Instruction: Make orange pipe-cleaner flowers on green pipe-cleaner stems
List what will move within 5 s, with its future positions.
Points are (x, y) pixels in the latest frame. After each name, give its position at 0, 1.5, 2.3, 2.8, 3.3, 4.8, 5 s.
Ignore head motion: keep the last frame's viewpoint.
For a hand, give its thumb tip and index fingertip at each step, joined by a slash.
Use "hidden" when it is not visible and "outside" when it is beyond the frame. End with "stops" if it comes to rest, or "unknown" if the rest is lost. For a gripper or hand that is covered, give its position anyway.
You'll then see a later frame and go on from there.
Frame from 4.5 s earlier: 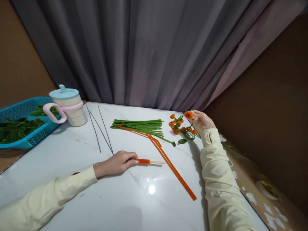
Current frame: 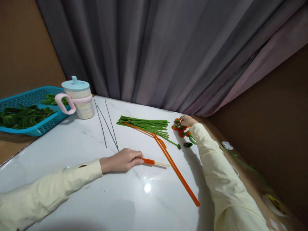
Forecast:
orange pipe-cleaner coil: (148, 162) (148, 162) (149, 162) (149, 162) (149, 162) (153, 169) (153, 170)
pair of wooden sticks: (159, 164) (159, 164) (159, 164) (159, 164) (160, 164) (164, 173) (164, 174)
orange pipe-cleaner flower: hidden (191, 118) (188, 127) hidden hidden hidden hidden
left hand: (143, 160)/(141, 163) (143, 161)/(141, 164) (143, 161)/(141, 164) (144, 161)/(141, 164) (144, 160)/(141, 164) (148, 166)/(151, 155) (149, 165)/(150, 164)

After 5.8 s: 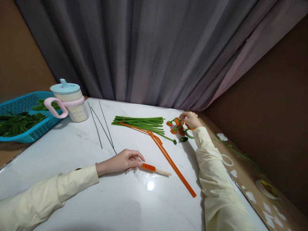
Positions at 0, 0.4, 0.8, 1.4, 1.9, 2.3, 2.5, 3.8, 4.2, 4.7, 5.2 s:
pair of wooden sticks: (159, 171) (159, 172) (160, 173) (159, 174) (159, 174) (159, 175) (159, 173) (158, 164) (157, 166) stops
orange pipe-cleaner flower: (178, 121) (190, 112) (177, 115) (177, 124) hidden hidden hidden hidden hidden hidden hidden
left hand: (143, 163)/(144, 164) (144, 164)/(144, 166) (144, 165)/(144, 167) (145, 165)/(144, 167) (144, 165)/(143, 168) (145, 165)/(143, 169) (144, 164)/(143, 167) (143, 166)/(150, 162) (144, 167)/(146, 169) (141, 164)/(144, 165) (142, 164)/(146, 166)
right hand: (178, 117)/(180, 119) (186, 106)/(185, 106) (179, 111)/(181, 110) (178, 119)/(178, 118) (176, 119)/(176, 119) (176, 126)/(174, 121) (178, 125)/(175, 118) (156, 165)/(153, 163) (156, 165)/(151, 161) (156, 167)/(152, 166) (156, 168)/(154, 174)

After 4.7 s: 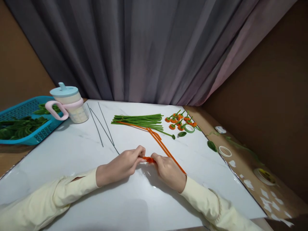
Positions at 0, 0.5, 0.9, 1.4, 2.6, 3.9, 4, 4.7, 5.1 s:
orange pipe-cleaner coil: (148, 159) (149, 160) (148, 160) (148, 154) (143, 160) (135, 153) (135, 154) (133, 153) (133, 152)
pair of wooden sticks: (154, 160) (156, 160) (158, 159) (160, 158) (154, 166) (209, 154) (209, 152) (203, 151) (203, 151)
left hand: (140, 158)/(143, 159) (141, 158)/(145, 159) (141, 159)/(144, 159) (141, 151)/(144, 152) (144, 160)/(141, 164) (146, 143)/(144, 154) (145, 143)/(144, 156) (143, 146)/(139, 150) (142, 144)/(143, 152)
right hand: (154, 161)/(150, 160) (154, 161)/(152, 167) (152, 161)/(152, 167) (152, 157)/(153, 155) (153, 163)/(152, 166) (216, 160)/(220, 166) (215, 158)/(220, 165) (148, 128)/(148, 128) (136, 123)/(137, 121)

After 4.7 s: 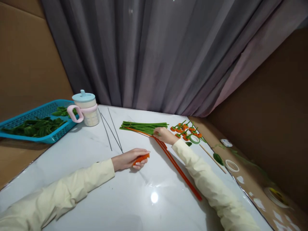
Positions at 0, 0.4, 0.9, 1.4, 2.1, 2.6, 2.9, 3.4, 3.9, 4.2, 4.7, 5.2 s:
orange pipe-cleaner coil: (141, 158) (141, 158) (141, 159) (134, 163) (130, 159) (133, 159) (137, 151) (138, 147) (138, 149) (136, 150) (134, 150) (132, 147)
green pipe cleaner: hidden hidden (149, 130) (173, 93) (190, 124) (164, 128) (163, 131) (167, 130) (159, 133) (155, 133) (152, 132) (149, 133)
left hand: (151, 153)/(146, 157) (150, 150)/(150, 158) (149, 146)/(152, 155) (151, 148)/(155, 159) (149, 144)/(134, 156) (148, 145)/(139, 157) (149, 139)/(137, 155) (151, 134)/(137, 151) (149, 136)/(142, 153) (146, 137)/(145, 148) (148, 135)/(142, 144) (143, 128)/(146, 147)
right hand: (154, 135)/(155, 135) (143, 130)/(144, 128) (141, 128)/(142, 126) (173, 100)/(173, 97) (169, 130)/(165, 142) (151, 137)/(150, 144) (156, 134)/(154, 140) (155, 134)/(153, 139) (152, 135)/(150, 142) (152, 134)/(148, 141) (156, 129)/(153, 132) (164, 128)/(165, 129)

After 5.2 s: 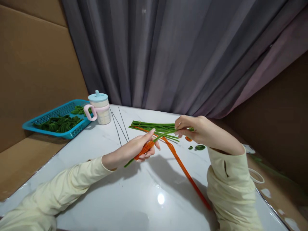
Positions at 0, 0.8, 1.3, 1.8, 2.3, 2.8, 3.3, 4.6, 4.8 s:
orange pipe-cleaner coil: (145, 149) (141, 140) (140, 138) (154, 143) (157, 143) (158, 143) (156, 143) (173, 141) (174, 142)
green pipe cleaner: (163, 135) (168, 145) (165, 146) (185, 143) (178, 147) (177, 145) (180, 145) (190, 132) (190, 131)
left hand: (157, 130)/(159, 149) (154, 129)/(146, 139) (152, 129)/(144, 135) (172, 128)/(159, 139) (166, 128)/(157, 140) (165, 128)/(157, 141) (164, 128)/(154, 138) (177, 141)/(176, 146) (178, 140)/(176, 146)
right hand: (178, 130)/(180, 132) (175, 152)/(163, 156) (186, 196)/(164, 203) (170, 164)/(167, 166) (171, 165)/(167, 172) (167, 163)/(163, 168) (173, 170)/(171, 177) (189, 154)/(181, 154) (188, 155)/(180, 155)

